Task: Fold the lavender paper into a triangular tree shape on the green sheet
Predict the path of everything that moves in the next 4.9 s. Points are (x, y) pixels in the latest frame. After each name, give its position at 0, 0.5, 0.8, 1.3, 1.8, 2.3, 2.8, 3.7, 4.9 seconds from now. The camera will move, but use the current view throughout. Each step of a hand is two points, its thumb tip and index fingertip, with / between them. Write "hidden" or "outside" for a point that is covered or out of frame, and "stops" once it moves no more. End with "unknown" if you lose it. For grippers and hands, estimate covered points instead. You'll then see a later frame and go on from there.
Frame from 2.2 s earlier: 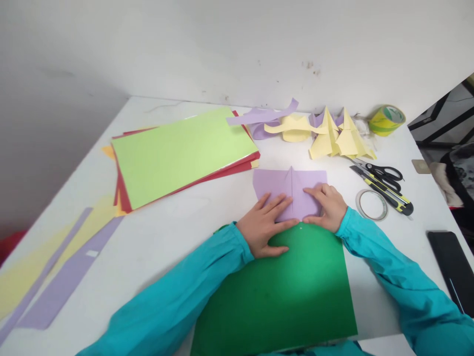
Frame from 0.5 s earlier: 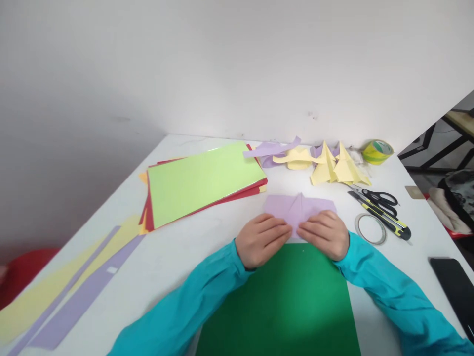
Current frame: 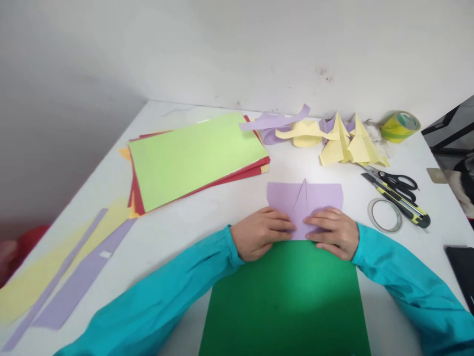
left hand: (276, 243)/(295, 241) (282, 250)/(302, 241) (289, 248)/(301, 240) (278, 247)/(288, 247) (267, 242)/(280, 248) (292, 248)/(298, 241) (290, 250)/(295, 242) (292, 252)/(301, 240) (296, 253)/(303, 238)

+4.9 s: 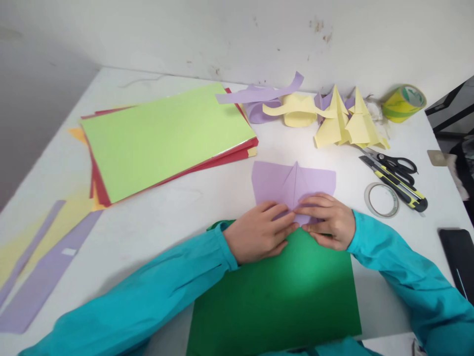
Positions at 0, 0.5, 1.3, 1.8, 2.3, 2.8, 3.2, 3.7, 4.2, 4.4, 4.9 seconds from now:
left hand: (289, 241)/(296, 226) (287, 239)/(296, 226) (285, 239)/(296, 227) (297, 236)/(303, 224) (296, 224)/(301, 195) (294, 227)/(296, 194) (285, 230)/(286, 186) (277, 236)/(289, 196) (283, 233)/(288, 228) (283, 228)/(290, 223) (289, 222)/(297, 222)
right hand: (310, 236)/(303, 233) (323, 234)/(315, 235) (327, 233)/(319, 235) (307, 223)/(300, 189) (300, 222)/(298, 185) (301, 223)/(299, 186) (301, 223)/(299, 185) (302, 223)/(299, 187) (299, 229)/(293, 202) (295, 228)/(288, 216) (300, 221)/(292, 219)

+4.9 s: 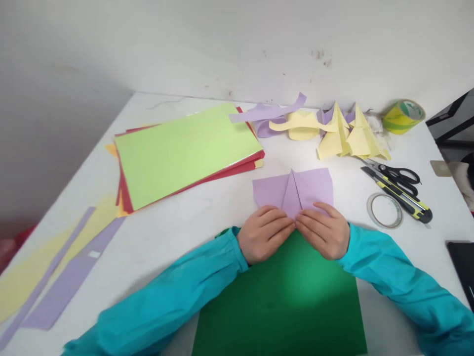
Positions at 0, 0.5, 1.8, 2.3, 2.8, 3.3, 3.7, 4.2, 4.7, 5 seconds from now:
folded lavender paper sheet: (294, 196) (299, 203) (292, 203) (286, 201) (287, 204) (286, 204) (281, 201) (280, 200) (285, 202) (293, 205)
left hand: (291, 231)/(299, 231) (288, 235)/(285, 239) (294, 235)/(298, 236) (289, 234)/(294, 232) (294, 235)/(298, 233) (294, 232)/(298, 232) (287, 228)/(292, 229) (286, 229)/(291, 227) (291, 232)/(295, 233) (294, 234)/(299, 234)
right hand: (303, 231)/(294, 228) (306, 232)/(303, 232) (306, 234)/(298, 232) (308, 230)/(300, 228) (306, 234)/(298, 234) (307, 233)/(299, 233) (311, 223)/(311, 226) (310, 231)/(309, 228) (306, 232)/(316, 231) (306, 232)/(304, 231)

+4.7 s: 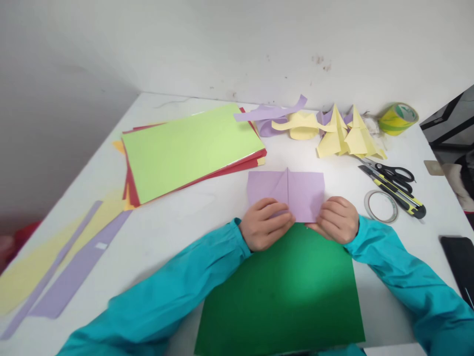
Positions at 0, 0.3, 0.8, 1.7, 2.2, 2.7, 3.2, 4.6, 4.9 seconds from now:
folded lavender paper sheet: (287, 197) (294, 199) (298, 198) (305, 198) (307, 197) (307, 197) (303, 198) (301, 201) (300, 200)
left hand: (292, 223)/(296, 225) (295, 226)/(300, 226) (293, 225)/(297, 224) (291, 222)/(285, 227) (286, 223)/(284, 228) (287, 222)/(278, 229) (289, 226)/(280, 228) (289, 217)/(298, 201) (289, 214)/(299, 201)
right hand: (306, 225)/(315, 224) (306, 225)/(304, 225) (306, 225)/(302, 225) (309, 223)/(303, 225) (311, 220)/(305, 221) (311, 221)/(304, 222) (310, 223)/(303, 222) (300, 217)/(301, 187) (301, 217)/(301, 186)

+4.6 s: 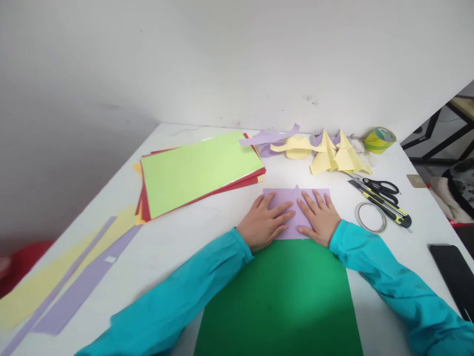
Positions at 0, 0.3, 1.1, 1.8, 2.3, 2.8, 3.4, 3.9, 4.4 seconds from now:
left hand: (286, 229)/(294, 214) (285, 226)/(295, 214) (286, 226)/(295, 211) (298, 216)/(297, 198) (298, 217)/(296, 206) unknown
right hand: (297, 229)/(297, 201) (298, 229)/(296, 200) (294, 201)/(298, 184) stops

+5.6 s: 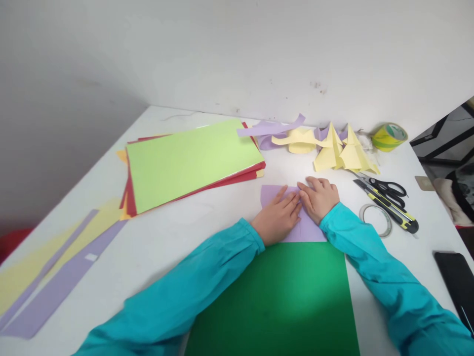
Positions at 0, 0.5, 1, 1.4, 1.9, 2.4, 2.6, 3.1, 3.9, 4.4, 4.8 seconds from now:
left hand: (301, 217)/(302, 204) (297, 221)/(299, 209) (298, 220)/(300, 197) (293, 219)/(295, 205) (288, 226)/(291, 216) (272, 242)/(281, 235) (268, 243)/(280, 238) (264, 246)/(278, 243) (265, 254)/(274, 254) (265, 258)/(264, 263) (273, 223)/(280, 222)

